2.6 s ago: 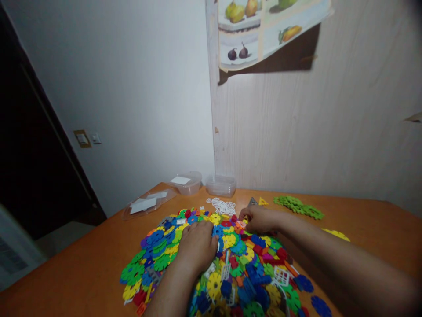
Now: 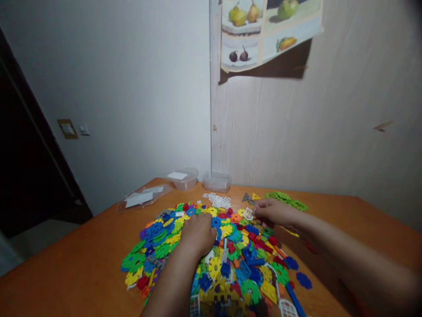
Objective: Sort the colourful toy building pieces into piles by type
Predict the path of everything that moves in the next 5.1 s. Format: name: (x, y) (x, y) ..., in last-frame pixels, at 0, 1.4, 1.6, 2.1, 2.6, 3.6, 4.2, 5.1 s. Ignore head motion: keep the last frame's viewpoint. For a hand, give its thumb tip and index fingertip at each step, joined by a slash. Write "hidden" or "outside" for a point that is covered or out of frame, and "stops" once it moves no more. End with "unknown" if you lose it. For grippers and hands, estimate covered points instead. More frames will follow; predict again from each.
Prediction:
red square block: hidden (344, 273) (350, 293) (354, 301) (357, 310) stops
small red block: hidden hidden hidden (275, 241) (295, 239) hidden (337, 283) (337, 283)
small blue block: hidden hidden hidden hidden hidden (249, 223) (321, 250) hidden
right hand: (253, 216)/(257, 218) (348, 282)/(348, 285) (360, 302)/(348, 292) (285, 244)/(276, 241) (302, 247)/(300, 245) (249, 229)/(248, 224) (320, 251)/(318, 252) (272, 251)/(274, 249)

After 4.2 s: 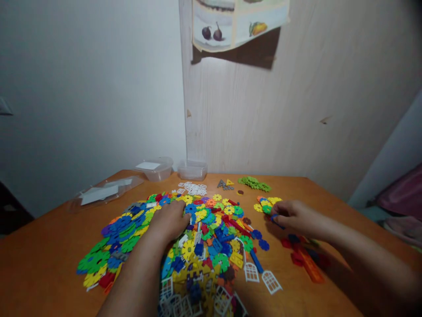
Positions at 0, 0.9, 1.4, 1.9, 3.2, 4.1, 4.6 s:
small blue block: (277, 220) hidden hidden hidden (292, 238) stops
purple interlocking piece: hidden hidden hidden hidden hidden (235, 232) (265, 182)
left hand: (189, 214)/(185, 214) (188, 209)/(184, 208) (188, 209)/(184, 208) (188, 204)/(187, 201) (183, 190)/(182, 199) (181, 186)/(181, 194) (179, 184)/(179, 193)
right hand: (276, 221)/(276, 223) (241, 227)/(242, 226) (295, 235)/(301, 239) unknown

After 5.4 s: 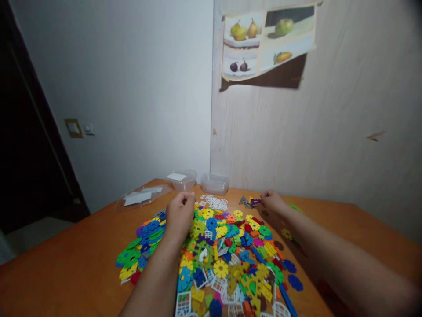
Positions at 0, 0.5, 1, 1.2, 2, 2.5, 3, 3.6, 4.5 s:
purple interlocking piece: (255, 202) (247, 204) stops
lime green interlocking piece: hidden hidden hidden hidden hidden hidden hidden (198, 248) (212, 236)
left hand: (194, 194)/(195, 202) (195, 194)/(196, 203) (201, 197)/(201, 206) (202, 197)/(202, 206) (202, 198)/(202, 206) (201, 197)/(201, 207) (199, 197)/(200, 205) (184, 191)/(185, 197) (201, 198)/(202, 203)
right hand: (263, 203)/(262, 202) (255, 197)/(255, 201) (239, 215)/(242, 222) (237, 219)/(243, 231) (266, 215)/(264, 217) (249, 224)/(250, 226) (239, 229)/(239, 231) (205, 260)/(202, 237) (221, 233)/(226, 233)

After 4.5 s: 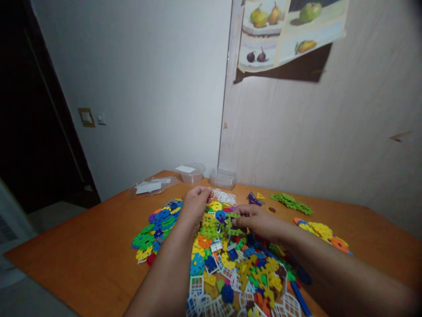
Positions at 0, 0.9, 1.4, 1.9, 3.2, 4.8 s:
lime green interlocking piece: (229, 225) (311, 199) (308, 206) (308, 206) hidden hidden
purple interlocking piece: hidden (229, 217) (230, 217) (231, 216) (258, 197) (257, 198)
lime green square piece: hidden hidden hidden hidden (220, 227) (231, 213)
left hand: (213, 189)/(213, 195) (224, 211)/(224, 213) (225, 212)/(224, 214) (230, 211)/(228, 212) (210, 188)/(210, 194) (199, 184)/(198, 187)
right hand: (232, 224)/(236, 225) (302, 193)/(305, 194) unknown

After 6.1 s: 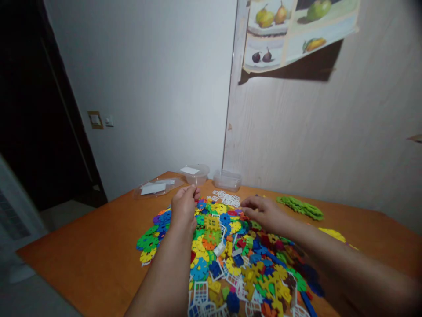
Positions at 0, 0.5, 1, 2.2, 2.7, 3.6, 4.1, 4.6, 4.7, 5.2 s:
yellow square lattice piece: (212, 223) (212, 222) (283, 198) hidden (309, 207) hidden hidden hidden hidden hidden
lime green round piece: (212, 237) (212, 237) (212, 237) (212, 237) (211, 235) (301, 193) (309, 203) stops
left hand: (198, 186)/(196, 189) (198, 186)/(198, 188) (200, 186)/(199, 188) (199, 187)/(199, 189) (200, 187)/(199, 190) (210, 187)/(210, 192) (215, 189)/(213, 194) (218, 190)/(216, 197) (220, 190)/(217, 198) (229, 192)/(226, 196)
right hand: (244, 210)/(241, 210) (212, 233)/(209, 215) (282, 200)/(283, 195) (268, 199)/(264, 196) (209, 247)/(210, 231) (300, 189)/(301, 192) (307, 193)/(309, 197) (318, 196)/(317, 200) (322, 195)/(318, 198) (405, 271)/(421, 305)

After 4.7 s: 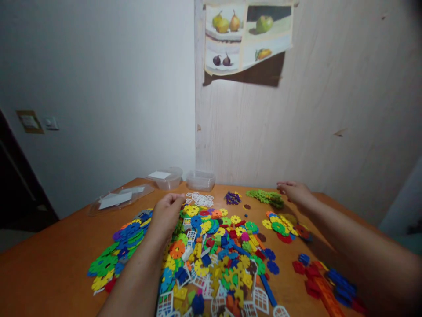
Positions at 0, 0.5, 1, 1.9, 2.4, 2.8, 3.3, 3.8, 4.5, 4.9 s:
left hand: (187, 194)/(186, 202) (196, 196)/(194, 199) (232, 215)/(231, 217) unknown
right hand: (280, 187)/(277, 189) (329, 241)/(340, 264) (346, 218)/(349, 236) (328, 220)/(333, 238) (328, 220)/(331, 237) (329, 220)/(328, 234) (329, 220)/(328, 235) unknown

